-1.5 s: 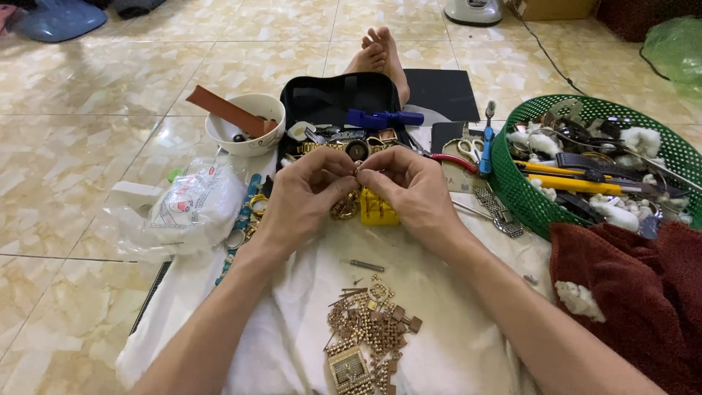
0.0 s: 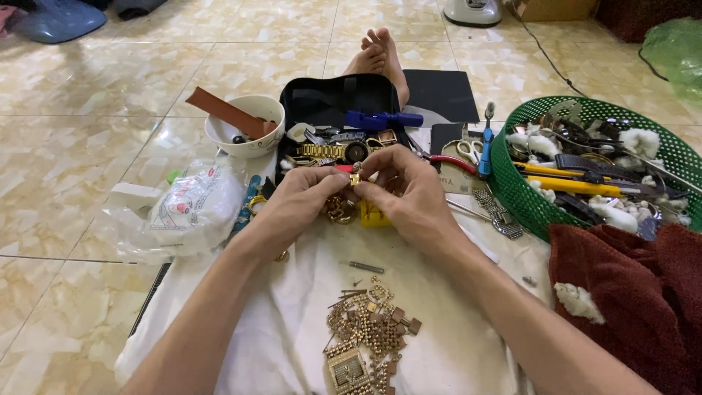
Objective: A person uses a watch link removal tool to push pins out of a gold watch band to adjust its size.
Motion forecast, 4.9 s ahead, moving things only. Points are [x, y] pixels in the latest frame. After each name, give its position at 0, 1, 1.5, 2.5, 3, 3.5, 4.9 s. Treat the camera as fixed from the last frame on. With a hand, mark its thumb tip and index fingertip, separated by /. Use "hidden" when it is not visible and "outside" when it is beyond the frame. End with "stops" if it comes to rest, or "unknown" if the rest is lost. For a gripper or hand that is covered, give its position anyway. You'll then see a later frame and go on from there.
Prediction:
metal tweezers: [469, 211] [411, 183] [405, 183] [390, 177] [384, 180] stops
left hand: [344, 177]/[360, 187] [362, 181]/[365, 188] [350, 176]/[366, 188] [358, 171]/[361, 186] [361, 184]/[371, 180] [366, 188]/[376, 182] [365, 188]/[371, 185]
right hand: [357, 190]/[362, 170] [413, 189]/[414, 182] [417, 197]/[417, 196] [391, 184]/[391, 187] [390, 190]/[392, 192] [394, 191]/[394, 195] [397, 198]/[394, 197]

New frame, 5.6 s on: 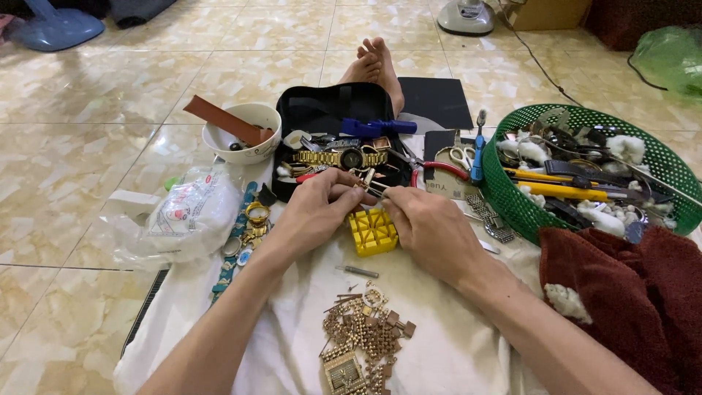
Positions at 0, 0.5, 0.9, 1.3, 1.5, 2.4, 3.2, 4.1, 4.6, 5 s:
gold link-band wristwatch: hidden hidden hidden hidden hidden hidden [335, 197] [352, 194] stops
metal tweezers: [376, 190] [378, 189] [378, 190] [378, 188] [381, 188] [379, 187] [465, 210] stops
left hand: [362, 196]/[365, 189] [364, 195]/[368, 192] [360, 194]/[365, 195] [360, 195]/[369, 196] [361, 192]/[368, 194] [359, 186]/[367, 190] [313, 147]/[313, 152] [334, 159]/[339, 168] [360, 177]/[361, 185] [359, 178]/[364, 185]
right hand: [392, 206]/[381, 198] [388, 203]/[382, 197] [388, 204]/[382, 200] [390, 200]/[384, 198] [390, 199]/[384, 195] [391, 198]/[385, 191] [354, 215]/[349, 206] [363, 188]/[371, 179] [367, 181]/[379, 159] [368, 185]/[371, 163]

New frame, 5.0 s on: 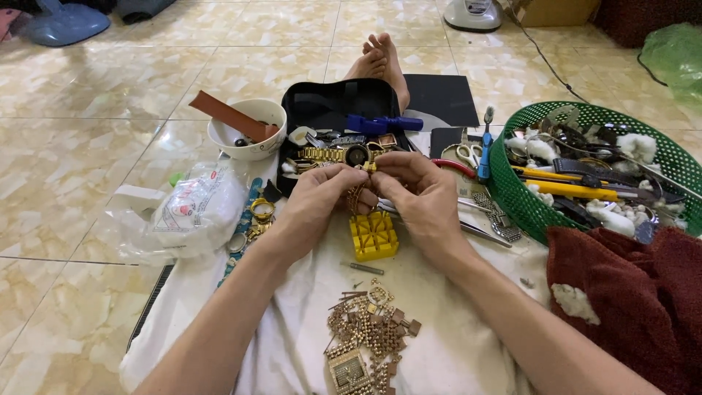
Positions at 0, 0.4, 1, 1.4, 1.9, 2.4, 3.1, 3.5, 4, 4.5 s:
left hand: [365, 173]/[370, 180] [367, 177]/[368, 186] [366, 176]/[368, 182] [369, 176]/[372, 180] [370, 166]/[373, 181] [383, 172]/[385, 185] [366, 174]/[372, 183] [360, 177]/[362, 191] [364, 179]/[365, 190] [365, 176]/[371, 188]
right hand: [374, 180]/[377, 158] [374, 185]/[368, 166] [378, 185]/[366, 172] [380, 184]/[364, 171] [377, 188]/[371, 178] [382, 181]/[378, 171] [382, 180]/[378, 170] [367, 192]/[364, 170] [376, 183]/[368, 167] [376, 185]/[371, 172]

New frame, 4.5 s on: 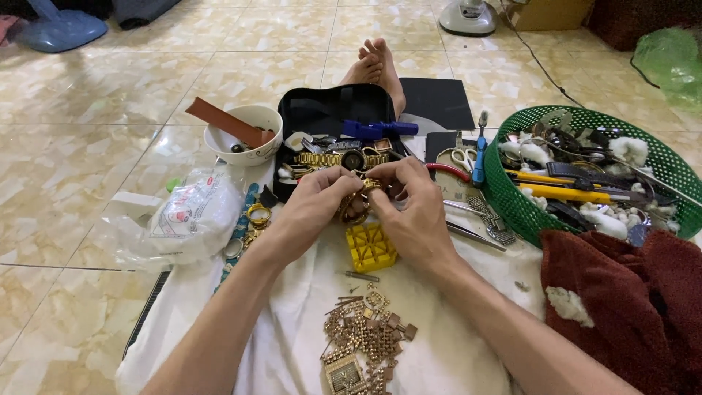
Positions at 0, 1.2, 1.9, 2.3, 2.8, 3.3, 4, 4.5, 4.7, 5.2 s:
gold link-band wristwatch: [360, 202] [379, 205] [383, 206] [383, 208] [380, 203] [374, 203] [370, 202] [364, 200] stops
left hand: [362, 181]/[367, 192] [381, 198]/[375, 178] [374, 195]/[371, 183] [375, 196]/[374, 186] [373, 192]/[374, 175] [363, 195]/[361, 195] [360, 189]/[366, 183] [365, 183]/[364, 179] [366, 182]/[370, 181] [363, 187]/[372, 188]
right hand: [372, 190]/[367, 177] [378, 179]/[376, 189] [381, 186]/[379, 199] [375, 182]/[378, 200] [377, 184]/[376, 202] [380, 183]/[370, 188] [377, 192]/[373, 185] [371, 191]/[374, 187] [367, 194]/[370, 189] [373, 193]/[369, 183]

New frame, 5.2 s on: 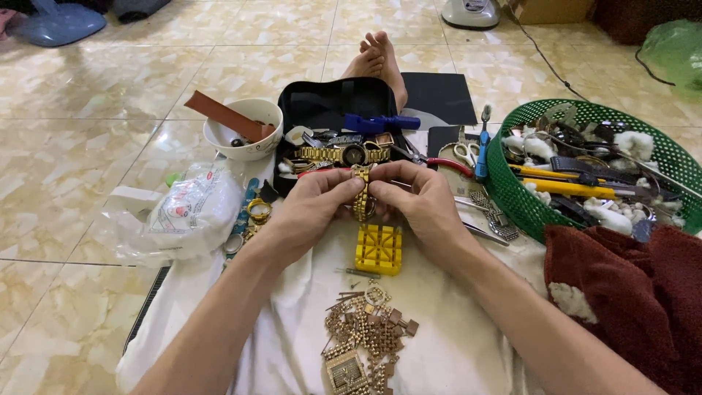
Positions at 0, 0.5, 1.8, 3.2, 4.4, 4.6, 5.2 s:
left hand: [363, 181]/[372, 182] [366, 182]/[373, 179] [370, 202]/[358, 169] [358, 182]/[351, 161] [368, 195]/[363, 184] [370, 199]/[365, 186] [366, 188]/[353, 170]
right hand: [373, 187]/[369, 177] [377, 182]/[373, 172] [379, 184]/[369, 169] [377, 187]/[368, 167] [382, 179]/[368, 170] [381, 176]/[369, 167] [376, 180]/[364, 167]

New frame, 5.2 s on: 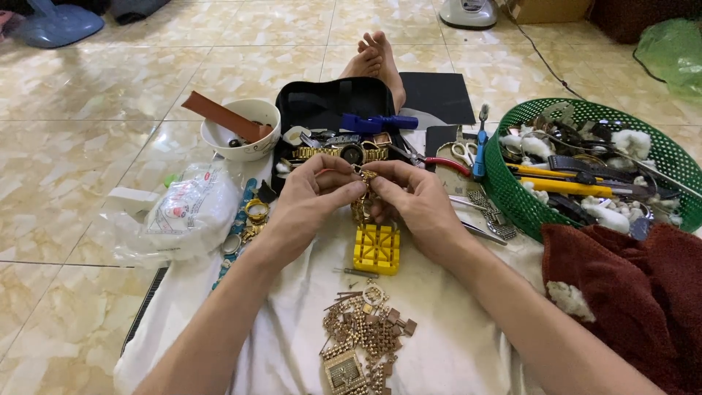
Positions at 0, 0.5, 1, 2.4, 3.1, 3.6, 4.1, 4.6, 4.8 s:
left hand: [363, 188]/[351, 171] [363, 186]/[354, 170] [363, 185]/[352, 169] [355, 199]/[349, 178] [355, 191]/[348, 177] [351, 188]/[351, 172] [363, 205]/[359, 187] [362, 206]/[352, 179] [352, 189]/[346, 176]
right hand: [374, 181]/[362, 168] [374, 182]/[363, 166] [375, 180]/[364, 165] [363, 206]/[354, 189] [364, 207]/[358, 189] [372, 193]/[364, 176] [367, 188]/[363, 175] [364, 193]/[357, 174] [361, 195]/[354, 172]

